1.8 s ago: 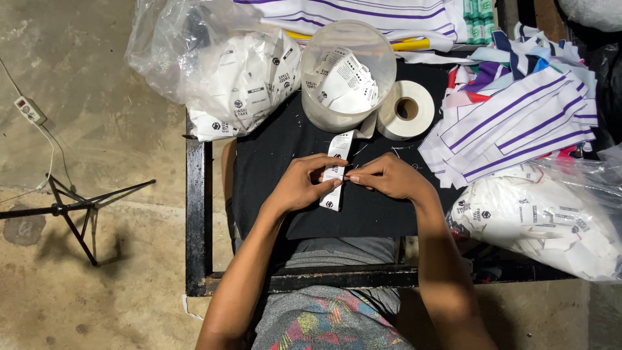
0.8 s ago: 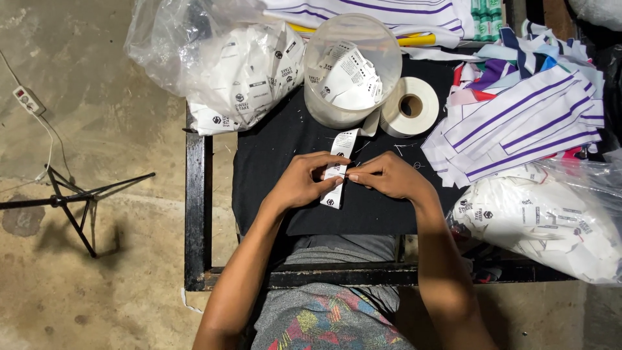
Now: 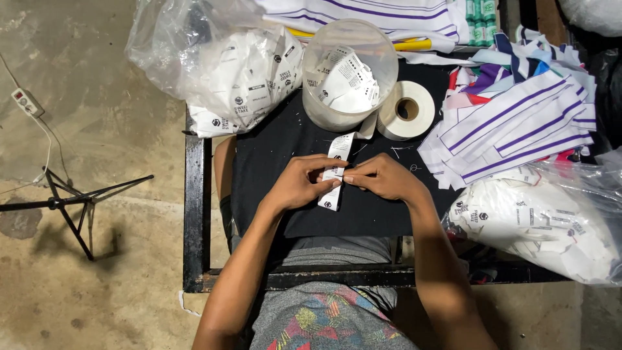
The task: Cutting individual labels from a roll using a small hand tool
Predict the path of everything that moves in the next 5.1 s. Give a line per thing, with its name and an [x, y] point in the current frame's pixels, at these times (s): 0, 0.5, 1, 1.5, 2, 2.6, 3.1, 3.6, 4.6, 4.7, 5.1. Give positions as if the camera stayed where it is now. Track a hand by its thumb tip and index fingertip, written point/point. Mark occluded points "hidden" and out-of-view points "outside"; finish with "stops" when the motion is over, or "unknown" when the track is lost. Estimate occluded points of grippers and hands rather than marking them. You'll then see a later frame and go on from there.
small thread snips: [345, 176] [344, 178] [343, 178] [343, 180] [341, 181] [373, 167] [398, 144] [395, 144] [425, 144] [426, 144] [396, 147]
white printed label: [329, 193] [331, 195] [332, 196] [333, 196] [333, 198] [315, 197] [353, 75] hidden hidden hidden hidden
left hand: [338, 183]/[347, 165] [338, 184]/[347, 166] [340, 185]/[349, 166] [340, 188]/[350, 169] [341, 189]/[351, 168] [318, 196]/[331, 165] [370, 40]/[378, 36] [359, 52]/[376, 47] [343, 186]/[336, 183] [345, 188]/[336, 183] [349, 182]/[352, 178]
right hand: [349, 180]/[334, 174] [348, 179]/[333, 175] [346, 180]/[332, 176] [346, 183]/[334, 179] [344, 185]/[336, 186] [379, 172]/[369, 161] [383, 150]/[386, 119] [384, 144]/[398, 109] [407, 129]/[422, 109] [408, 128]/[420, 111] [375, 148]/[372, 139]

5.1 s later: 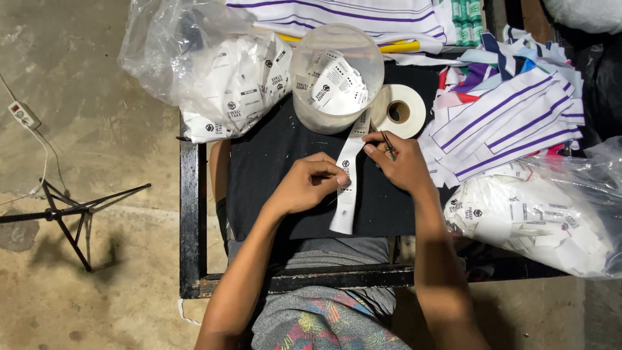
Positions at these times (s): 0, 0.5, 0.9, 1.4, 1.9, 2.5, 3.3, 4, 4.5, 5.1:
small thread snips: [389, 147] [385, 141] [353, 163] [352, 169] [351, 170] [350, 171] stops
white printed label: [343, 212] [335, 193] [329, 188] [328, 190] [328, 192] [328, 193] [329, 192] [329, 191] [332, 192] [333, 193]
left hand: [343, 183]/[346, 179] [338, 177]/[340, 166] [340, 177]/[344, 163] [338, 177]/[343, 158] [339, 177]/[344, 160] [339, 178]/[344, 161] [339, 178]/[345, 161] [340, 178]/[346, 161] stops
right hand: [368, 149]/[365, 140] [373, 145]/[373, 128] [359, 167]/[352, 164] [357, 173]/[349, 172] [356, 172]/[352, 175] [355, 173]/[351, 176] [354, 173]/[350, 175] stops

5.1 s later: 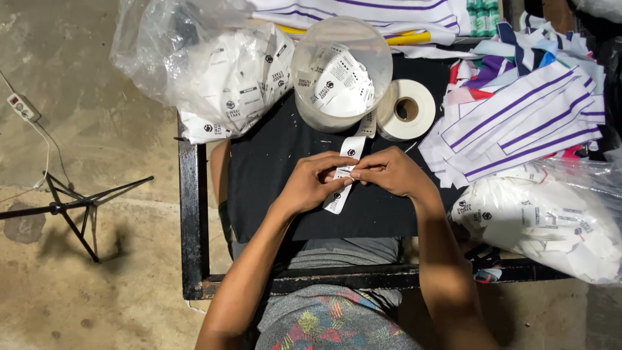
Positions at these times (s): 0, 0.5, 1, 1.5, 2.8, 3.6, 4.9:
roll of white printed labels: [405, 110] [405, 110] [405, 110] [405, 110] [405, 110] [415, 98] [413, 91]
small thread snips: [350, 172] [349, 172] [361, 171] [363, 162] [363, 161] [396, 128] [383, 144]
white printed label: [337, 195] [337, 196] [338, 195] [315, 174] hidden hidden hidden
translucent plastic tub of labels: [342, 74] [342, 74] [342, 74] [342, 74] [326, 79] [347, 79] [347, 79]
left hand: [350, 182]/[355, 164] [350, 184]/[356, 165] [350, 183]/[356, 161] [323, 173]/[335, 156] [289, 126]/[301, 137] [333, 176]/[328, 173] [356, 173]/[354, 160]
right hand: [354, 175]/[350, 177] [354, 175]/[348, 175] [366, 174]/[360, 173] [367, 166]/[362, 163] [369, 163]/[365, 163] [393, 136]/[390, 137] [362, 149]/[368, 155]

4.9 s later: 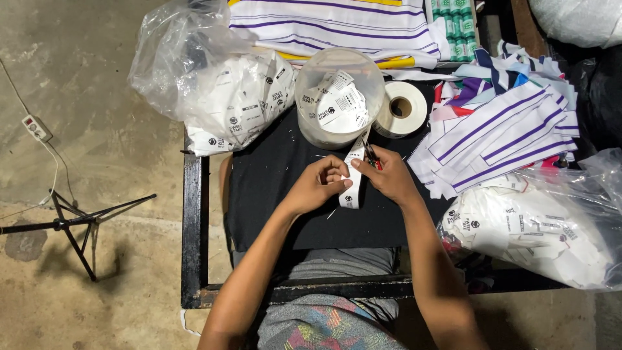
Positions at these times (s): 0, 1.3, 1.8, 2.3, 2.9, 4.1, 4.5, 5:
small thread snips: [372, 156] [387, 157] [433, 144] [379, 154] [372, 155] [371, 170] [354, 172] [354, 177]
white printed label: [350, 191] [336, 198] [333, 196] [342, 199] [337, 201] [329, 204] stops
left hand: [348, 183]/[346, 171] [344, 192]/[351, 169] [345, 210]/[350, 205] [348, 201]/[348, 207] [352, 187]/[349, 174] [342, 178]/[348, 165] [344, 173]/[349, 158] [345, 176]/[350, 160]
right hand: [354, 161]/[359, 166] [380, 153]/[375, 150] [418, 126]/[421, 128] [358, 158]/[357, 156] [354, 159]/[354, 157] [369, 168]/[359, 165] [363, 176]/[353, 171] [363, 179]/[353, 173]

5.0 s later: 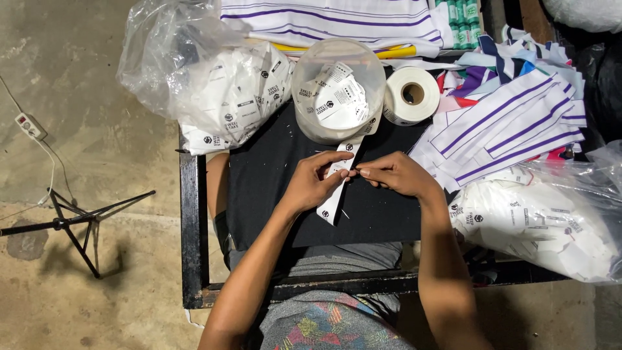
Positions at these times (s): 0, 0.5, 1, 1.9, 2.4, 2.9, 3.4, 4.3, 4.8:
right hand: [365, 174]/[355, 168] [365, 172]/[353, 166] [362, 172]/[351, 166] [362, 171]/[350, 165] [363, 171]/[351, 166] [362, 171]/[348, 165] [360, 171]/[348, 165] [358, 171]/[344, 164] [356, 170]/[341, 164]

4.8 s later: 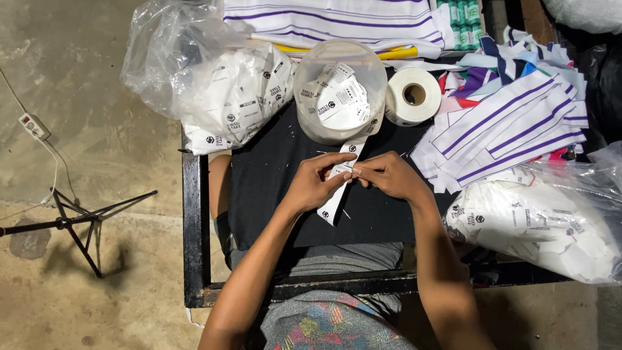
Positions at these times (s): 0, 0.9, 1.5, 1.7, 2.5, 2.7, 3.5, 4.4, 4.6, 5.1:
small thread snips: [351, 169] [351, 171] [351, 171] [351, 171] [351, 171] [351, 171] [350, 171] [376, 163] [404, 164] [400, 151]
white printed label: [331, 201] [331, 202] [332, 203] [331, 203] [330, 203] [330, 202] [331, 205] [321, 199] [308, 167] hidden
left hand: [349, 175]/[354, 156] [350, 176]/[354, 157] [350, 178]/[356, 159] [351, 178]/[356, 158] [352, 179]/[356, 158] [351, 179]/[356, 158] [351, 180]/[356, 158] [335, 181]/[342, 150] [321, 171]/[329, 150] [363, 75]/[374, 78]
right hand: [357, 171]/[342, 165] [356, 172]/[340, 165] [354, 172]/[340, 169] [353, 171]/[342, 175] [355, 171]/[354, 186] [353, 170]/[354, 186] [351, 171]/[354, 186] [379, 162]/[368, 157] [394, 144]/[387, 136] [374, 149]/[391, 114]

